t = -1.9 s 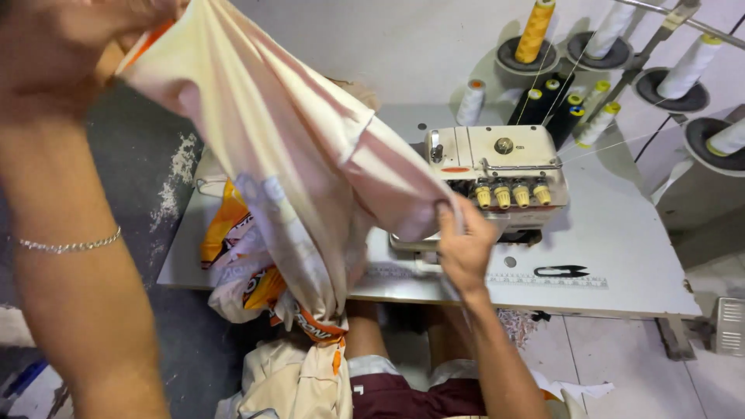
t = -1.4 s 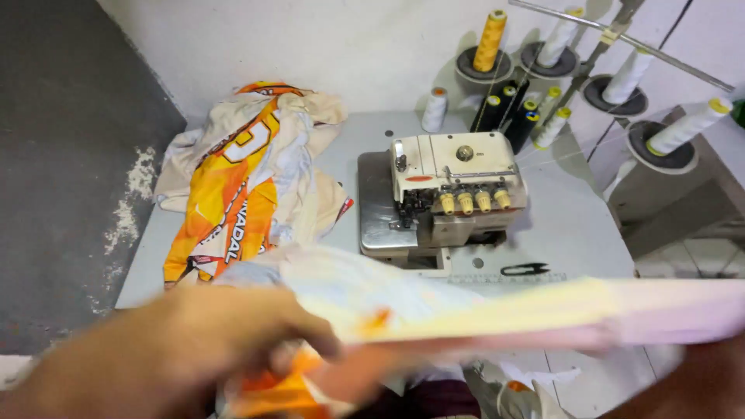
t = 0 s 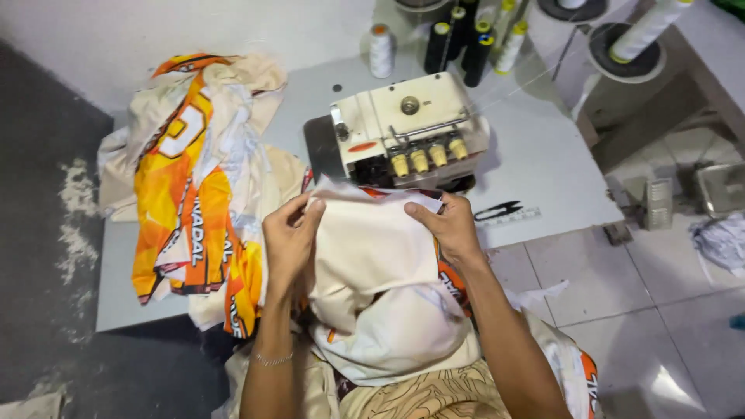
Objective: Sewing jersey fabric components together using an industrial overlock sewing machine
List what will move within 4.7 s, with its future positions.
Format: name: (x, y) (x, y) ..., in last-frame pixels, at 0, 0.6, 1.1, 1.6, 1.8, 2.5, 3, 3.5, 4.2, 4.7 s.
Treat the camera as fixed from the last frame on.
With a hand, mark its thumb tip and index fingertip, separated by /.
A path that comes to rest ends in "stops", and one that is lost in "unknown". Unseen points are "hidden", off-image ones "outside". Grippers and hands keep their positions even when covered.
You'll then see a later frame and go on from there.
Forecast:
inside-out cream jersey with orange trim: (382, 285) (366, 306) (368, 306) (356, 284) (354, 282) (350, 295) (352, 290) (349, 276) (362, 271) (298, 250)
left hand: (321, 207)/(326, 205) (367, 253)/(368, 205) (347, 255)/(342, 249) (334, 182)/(332, 179) (330, 183)/(329, 181) (342, 199)/(340, 192) (345, 190)/(335, 178) (337, 146)/(325, 131) (327, 310)/(319, 308) (246, 232)/(241, 218)
right hand: (412, 215)/(417, 208) (367, 247)/(375, 244) (348, 262)/(361, 258) (374, 253)/(382, 234) (380, 253)/(385, 232) (390, 264)/(389, 254) (397, 249)/(395, 242) (376, 222)/(377, 220) (390, 224)/(388, 222) (376, 234)/(378, 226)

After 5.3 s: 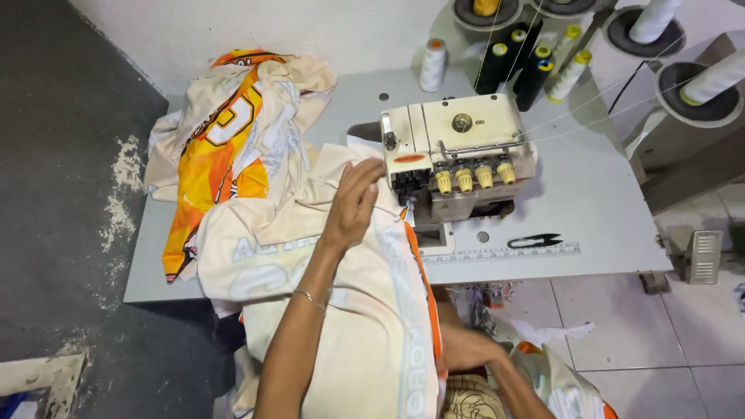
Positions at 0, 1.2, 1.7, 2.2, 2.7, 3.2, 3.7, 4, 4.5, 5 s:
inside-out cream jersey with orange trim: (338, 285) (312, 276) (314, 278) (312, 272) (308, 269) (311, 266) (320, 263) (316, 229) (343, 261) (283, 202)
left hand: (373, 184)/(383, 170) (385, 209)/(383, 204) (390, 224)/(390, 211) (385, 201)/(385, 183) (388, 222)/(384, 203) (412, 236)/(381, 183) (280, 240)/(264, 225) (216, 150)/(200, 120) (309, 233)/(296, 216) (162, 67)/(180, 51)
right hand: (409, 354)/(406, 324) (409, 241)/(403, 235) (409, 243)/(409, 241) (411, 238)/(409, 236) (406, 256)/(405, 250) (404, 243)/(398, 241) (383, 298)/(386, 289) (387, 302)/(378, 287) (410, 304)/(398, 287) (383, 312)/(370, 279)

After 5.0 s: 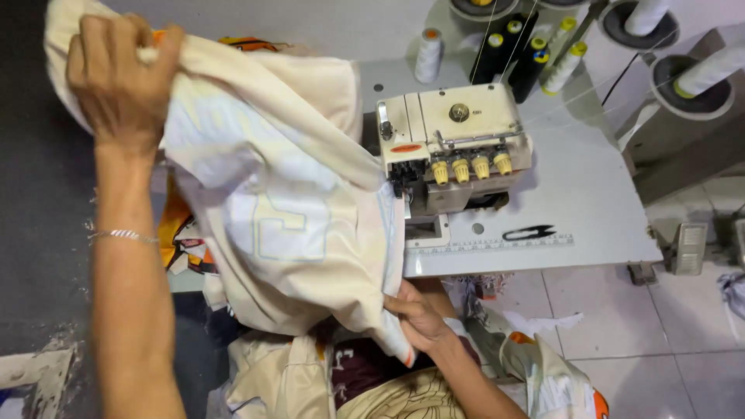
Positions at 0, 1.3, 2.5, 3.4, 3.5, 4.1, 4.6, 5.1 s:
inside-out cream jersey with orange trim: (279, 192) (288, 228) (285, 224) (284, 216) (290, 211) (275, 228) (297, 226) (292, 221)
left hand: (155, 48)/(174, 32) (401, 230)/(382, 186) (383, 203)/(381, 182) (372, 138)/(366, 122) (355, 174)/(352, 165) (162, 238)/(166, 232) (267, 275)/(249, 262) (367, 225)/(355, 198)
right hand: (380, 304)/(366, 271) (387, 274)/(385, 274) (383, 287)/(388, 273) (392, 232)/(390, 236) (393, 266)/(396, 263) (384, 299)/(379, 290) (391, 333)/(397, 320) (401, 339)/(412, 340)

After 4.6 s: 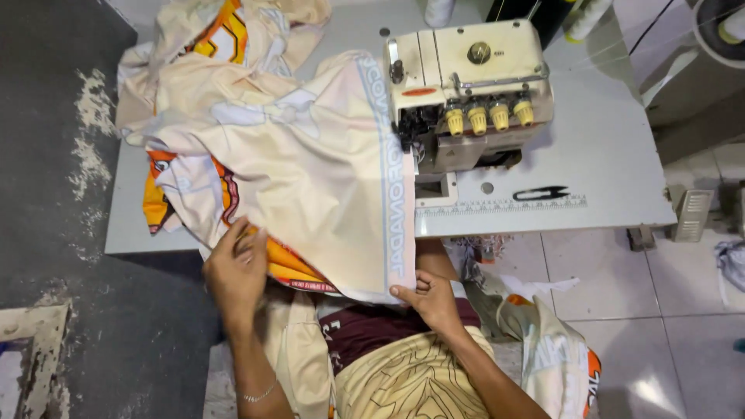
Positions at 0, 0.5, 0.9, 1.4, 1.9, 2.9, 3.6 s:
inside-out cream jersey with orange trim: (291, 180) (286, 175) (284, 174) (280, 173) (277, 160) (272, 140) (244, 135)
left hand: (261, 231)/(241, 218) (366, 177)/(353, 147) (370, 170)/(368, 142) (370, 176)/(383, 155) (360, 153)/(382, 134) (396, 171)/(389, 147) (379, 125)/(378, 88)
right hand: (390, 291)/(396, 279) (400, 297)/(411, 299) (403, 300)/(427, 290) (401, 303)/(407, 297) (398, 279)/(405, 267) (395, 204)/(424, 197) (399, 167)/(417, 171)

